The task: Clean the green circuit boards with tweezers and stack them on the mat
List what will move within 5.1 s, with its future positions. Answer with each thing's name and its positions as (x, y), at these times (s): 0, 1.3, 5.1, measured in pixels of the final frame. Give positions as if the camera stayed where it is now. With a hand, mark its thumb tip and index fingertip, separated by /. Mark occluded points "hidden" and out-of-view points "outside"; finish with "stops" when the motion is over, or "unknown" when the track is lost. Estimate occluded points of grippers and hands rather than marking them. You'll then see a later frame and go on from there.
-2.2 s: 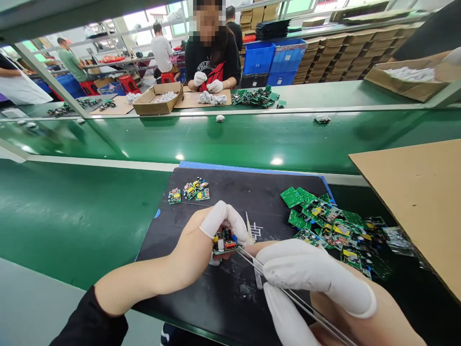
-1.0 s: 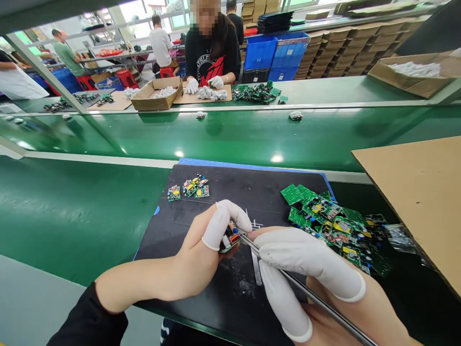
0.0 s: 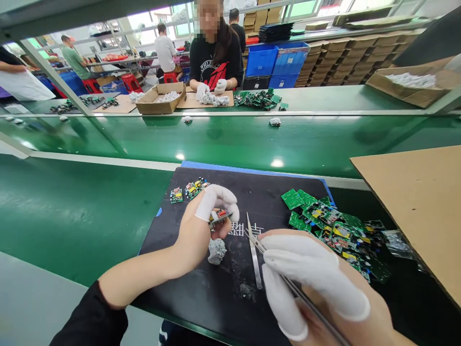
metal tweezers: (297, 290) (299, 318) (348, 318)
green circuit board: (219, 217) (232, 262) (237, 258)
left hand: (218, 185)/(231, 203) (234, 220)/(248, 266) (248, 218)/(244, 254)
right hand: (263, 260)/(258, 264) (270, 305)/(259, 299) (270, 275)/(276, 284)

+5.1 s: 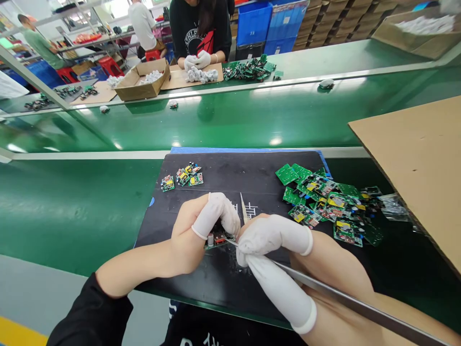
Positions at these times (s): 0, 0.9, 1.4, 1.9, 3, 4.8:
metal tweezers: (331, 292) (318, 253) (320, 283) (314, 266) (330, 314) (445, 329)
green circuit board: (218, 239) (214, 238) (217, 245) (216, 241) hidden (185, 176)
left hand: (229, 196)/(227, 234) (219, 192)/(220, 232) (224, 198)/(223, 240) (224, 194)/(223, 233) (184, 146)/(195, 165) (336, 200)/(340, 173)
right hand: (252, 253)/(256, 262) (252, 246)/(251, 250) (247, 257)/(244, 260) (241, 248)/(243, 253) (276, 265)/(262, 266) (386, 279)/(356, 277)

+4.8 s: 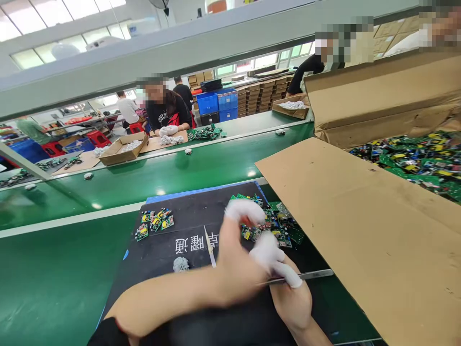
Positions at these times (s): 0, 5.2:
left hand: (247, 214)/(242, 197) (55, 320)/(77, 301)

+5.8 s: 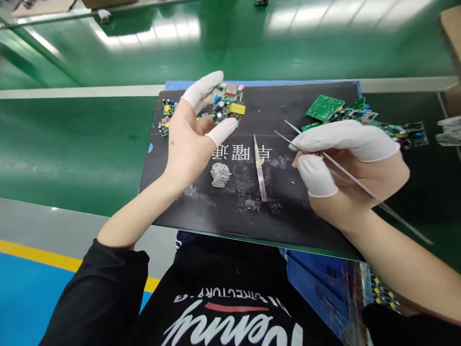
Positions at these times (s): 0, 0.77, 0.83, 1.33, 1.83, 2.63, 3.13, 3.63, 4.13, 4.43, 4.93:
metal tweezers: (353, 183) (276, 167) stops
green circuit board: (229, 103) (182, 190) (182, 191) (182, 191) (182, 191) (258, 175) (250, 177) (247, 182) (251, 174) (253, 174) (245, 182)
left hand: (244, 126)/(226, 81) (182, 196)/(177, 174) (177, 196)/(171, 172) (133, 212)/(131, 197) (171, 199)/(166, 175) (276, 200)/(267, 147) (251, 197)/(259, 145) (252, 199)/(258, 148) (248, 194)/(247, 149) (245, 190)/(247, 153) (246, 182)/(243, 168)
right hand: (298, 153)/(294, 147) (228, 271)/(218, 269) (224, 248)/(215, 247) unknown

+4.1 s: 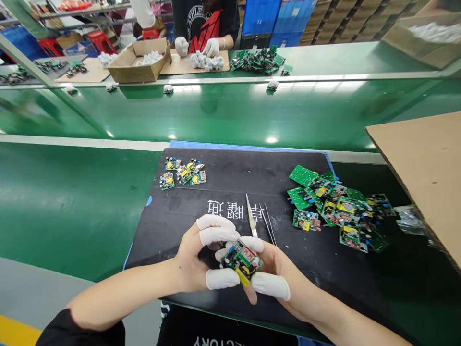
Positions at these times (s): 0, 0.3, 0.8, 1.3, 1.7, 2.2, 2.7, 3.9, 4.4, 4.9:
green circuit board: (243, 261) (245, 264) (238, 265) (238, 267) (281, 242) (262, 248) (242, 260) (182, 178) stops
green circuit board: (303, 176) (303, 176) (303, 176) (303, 176) (303, 176) (303, 176) (303, 176) (300, 179) (247, 247) (237, 254)
left hand: (241, 285)/(239, 235) (238, 280)/(239, 238) (239, 265)/(236, 248) (228, 255)/(237, 238) (205, 238)/(236, 218) (223, 242)/(234, 213) (242, 277)/(250, 235) (199, 193)/(206, 176) (236, 259)/(239, 215) (227, 259)/(236, 234)
right hand: (247, 282)/(225, 254) (252, 289)/(231, 261) (242, 291)/(223, 260) (243, 289)/(229, 260) (298, 245)/(260, 239) (272, 257)/(241, 235) (251, 268)/(236, 257) (304, 181)/(305, 172) (256, 244)/(240, 249) (258, 263)/(253, 245)

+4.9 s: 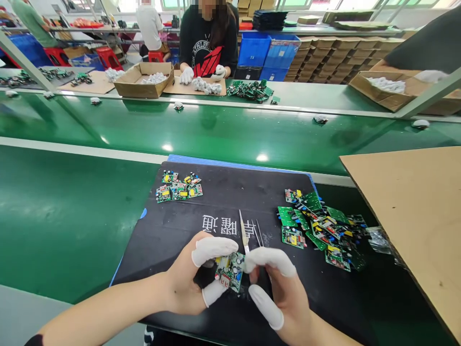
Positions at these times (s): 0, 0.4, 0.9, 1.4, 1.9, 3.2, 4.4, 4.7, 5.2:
green circuit board: (230, 271) (241, 287) (240, 294) (234, 281) (233, 274) (238, 288) (225, 283) (225, 286) (226, 280)
left hand: (220, 276)/(231, 250) (228, 284)/(239, 254) (241, 305)/(248, 271) (238, 296)/(239, 273) (231, 287)/(237, 254) (236, 292)/(250, 269) (232, 308)/(230, 263) (226, 312)/(232, 269) (228, 300)/(229, 270)
right hand: (250, 280)/(246, 262) (247, 307)/(215, 274) (242, 311)/(213, 280) (235, 298)/(211, 274) (242, 270)/(216, 263) (238, 281)/(209, 253) (226, 288)/(216, 292) (217, 296)/(211, 298) (224, 309)/(216, 304)

